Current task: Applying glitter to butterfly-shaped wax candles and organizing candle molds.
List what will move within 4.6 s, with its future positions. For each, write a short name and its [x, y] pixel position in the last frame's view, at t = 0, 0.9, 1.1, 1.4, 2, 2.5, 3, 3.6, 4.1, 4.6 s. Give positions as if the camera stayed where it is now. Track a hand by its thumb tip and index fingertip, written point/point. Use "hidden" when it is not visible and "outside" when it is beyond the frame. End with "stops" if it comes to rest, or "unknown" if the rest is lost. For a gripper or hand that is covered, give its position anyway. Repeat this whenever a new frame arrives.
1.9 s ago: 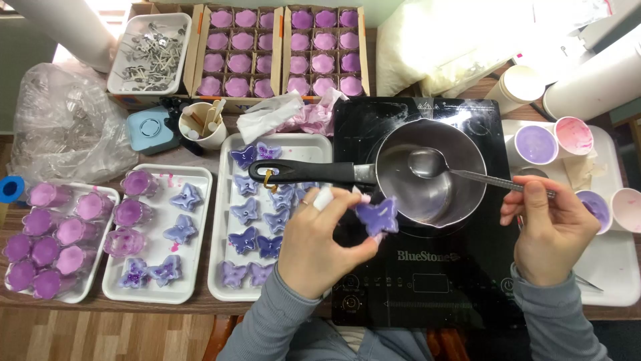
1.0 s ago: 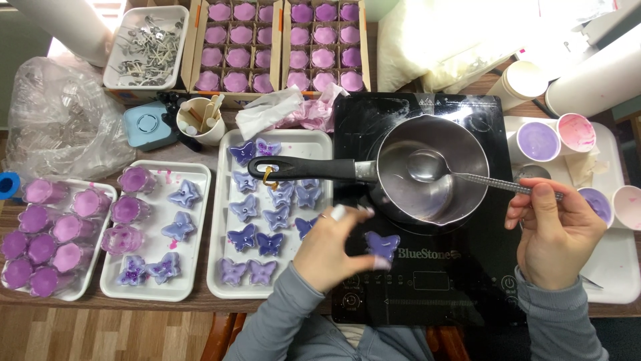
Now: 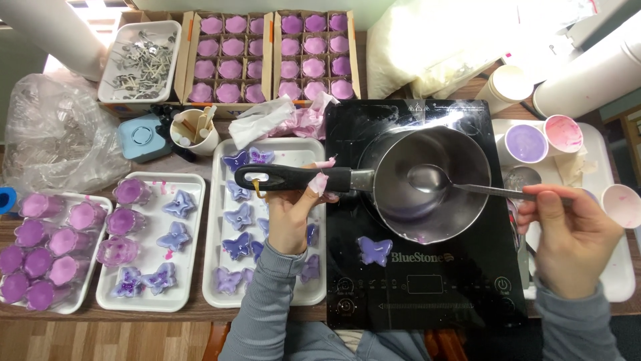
dark purple butterfly candle: [375, 251] [375, 251] [375, 251] [375, 251] [375, 251] [375, 251] [380, 248] [394, 229] [409, 191] [411, 183]
steel saucepan with black handle: [429, 185] [433, 185] [433, 183] [430, 177] [423, 169] stops
metal spoon: [467, 188] [448, 212] [443, 211] [449, 201] [458, 190] [455, 193] [458, 191] [478, 180] [492, 175] [484, 177]
left hand: [320, 180]/[323, 164] [347, 205]/[346, 180] [347, 206]/[345, 181] [325, 185]/[326, 169] [323, 181]/[331, 185] [380, 269]/[371, 217] [372, 265]/[370, 231] [389, 248]/[378, 210] [405, 210]/[391, 175] [414, 201]/[395, 171]
right hand: [541, 191]/[530, 192] [504, 215]/[493, 212] [500, 218]/[487, 214] [519, 209]/[504, 209] [538, 197]/[520, 199] [533, 198]/[516, 200] [535, 197]/[520, 194] [565, 186]/[546, 189] [590, 176]/[566, 181] [585, 179]/[562, 186]

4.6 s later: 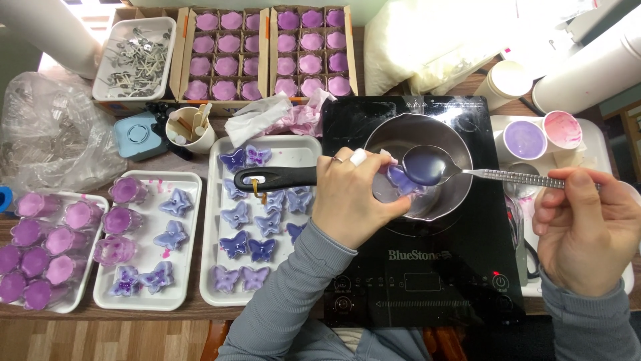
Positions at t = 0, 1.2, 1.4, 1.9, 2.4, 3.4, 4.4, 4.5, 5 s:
dark purple butterfly candle: [405, 180] [395, 208] [384, 231] [369, 246] [376, 245] stops
steel saucepan with black handle: [418, 167] [418, 167] [418, 167] [418, 167] [418, 167] [425, 194] [428, 183] [427, 182] [420, 171]
metal spoon: [479, 173] [488, 175] [486, 166] [465, 164] [464, 168] [467, 197] [442, 210] [441, 207] [451, 187]
left hand: [408, 198]/[388, 168] [398, 230]/[376, 193] [385, 251]/[366, 215] [370, 265]/[359, 231] [379, 262]/[359, 215] [320, 198]/[319, 178] [353, 222]/[346, 198] [347, 215]/[340, 192] [318, 177]/[319, 166]
right hand: [579, 175]/[555, 182] [592, 180]/[569, 189] [579, 172]/[557, 174] [546, 166]/[529, 171] [546, 170]/[527, 174] [534, 191]/[524, 190] [492, 215]/[477, 214] [496, 213]/[483, 210] [529, 196]/[513, 198]

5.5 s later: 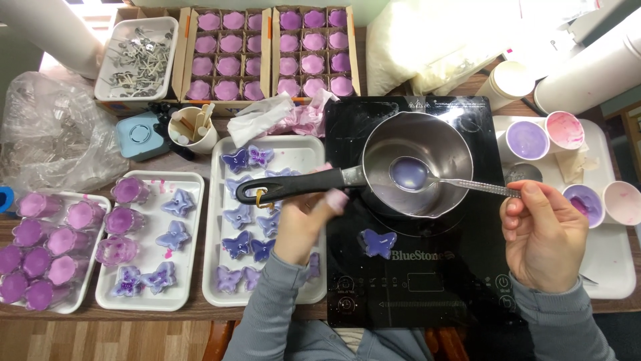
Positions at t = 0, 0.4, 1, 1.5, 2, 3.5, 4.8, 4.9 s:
dark purple butterfly candle: [379, 243] [379, 243] [379, 240] [392, 204] [396, 186] [384, 197] [289, 279] [284, 279]
metal spoon: [451, 182] [452, 180] [455, 179] [476, 172] [472, 177] [461, 162] [420, 187] [420, 187]
left hand: [339, 199]/[331, 171] [378, 273]/[368, 217] [373, 261]/[367, 227] [389, 227]/[374, 189] [402, 207]/[387, 171] [384, 220]/[366, 183] [286, 298]/[275, 262] [280, 299]/[269, 262]
right hand: [533, 187]/[515, 191] [534, 185]/[517, 189] [541, 183]/[523, 186] [575, 173]/[553, 180] [571, 175]/[550, 182] [533, 166]/[519, 171] [338, 301]/[330, 273] [312, 314]/[298, 276]

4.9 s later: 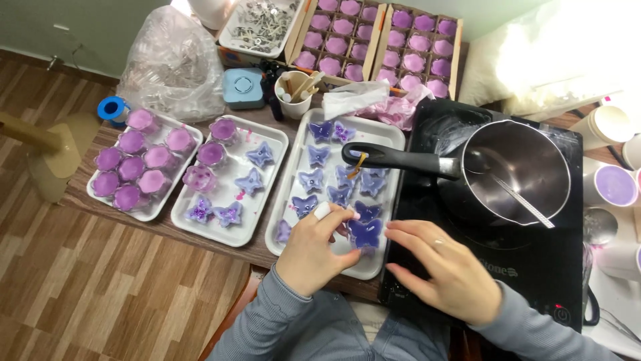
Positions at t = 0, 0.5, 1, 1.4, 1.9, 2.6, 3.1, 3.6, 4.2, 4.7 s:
dark purple butterfly candle: [366, 234] [344, 231] [341, 233] [342, 237] [338, 240] [341, 242] [343, 243] [342, 240] [341, 239] [346, 229]
left hand: [358, 250]/[355, 216] [340, 248]/[336, 216] [337, 249]/[333, 218] [336, 253]/[331, 219] [332, 256]/[326, 225] [339, 257]/[332, 227] [342, 258]/[333, 230] [339, 255]/[330, 226] [336, 253]/[324, 223] [333, 225]/[322, 201]
right hand: [391, 269]/[389, 230] [355, 252]/[352, 211] [349, 247]/[347, 217] [348, 251]/[349, 224] [345, 255]/[345, 227] [349, 255]/[349, 228] [353, 255]/[350, 228] [351, 252]/[348, 226] [353, 249]/[347, 224] [378, 273]/[370, 240]

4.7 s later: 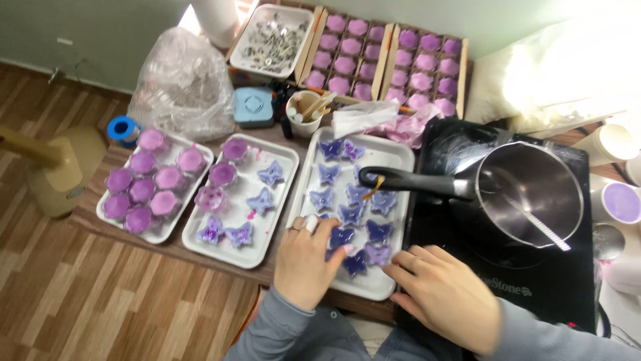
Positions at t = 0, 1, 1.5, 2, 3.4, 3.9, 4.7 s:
steel saucepan with black handle: [526, 196] [526, 196] [526, 196] [526, 196] [526, 196] [524, 175] [536, 124]
metal spoon: [527, 215] [527, 215] [527, 215] [527, 215] [527, 215] [527, 215] [533, 140]
crumpled pink-stained tissue: [411, 126] [407, 127] [407, 131] [416, 94] hidden [572, 224] [543, 194]
left hand: [348, 248]/[337, 223] [392, 125]/[397, 123] [396, 128]/[396, 121] [411, 113]/[402, 78] [430, 179]/[437, 133] [430, 187]/[411, 168] [439, 163]/[417, 148]
right hand: [394, 297]/[384, 263] [406, 134]/[405, 121] [419, 133]/[413, 124] [429, 82]/[433, 71] unknown

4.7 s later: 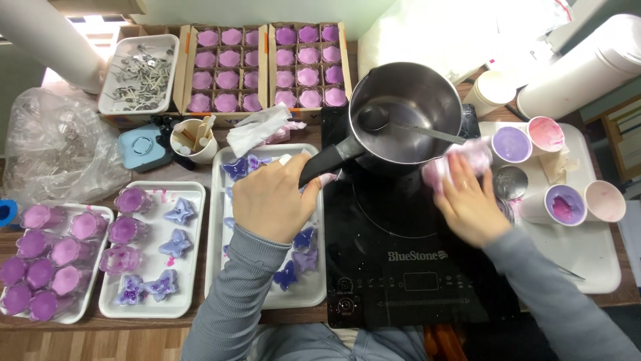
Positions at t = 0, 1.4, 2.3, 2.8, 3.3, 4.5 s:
steel saucepan with black handle: [405, 115] [381, 75] [382, 77] [376, 71] [392, 102] [417, 131]
metal spoon: [411, 128] [390, 85] [390, 89] [383, 81] [398, 113] [421, 142]
crumpled pink-stained tissue: [456, 163] [347, 214] [438, 127] [348, 205] [458, 158] [473, 174]
left hand: [329, 177]/[306, 166] [309, 150]/[287, 136] [311, 153]/[288, 140] [302, 147]/[280, 130] [327, 164]/[301, 157] [352, 181]/[327, 167]
right hand: [437, 199]/[437, 177] [354, 269]/[347, 235] [393, 140]/[404, 141] [329, 253]/[327, 214] [427, 189]/[430, 171] [440, 196]/[452, 169]

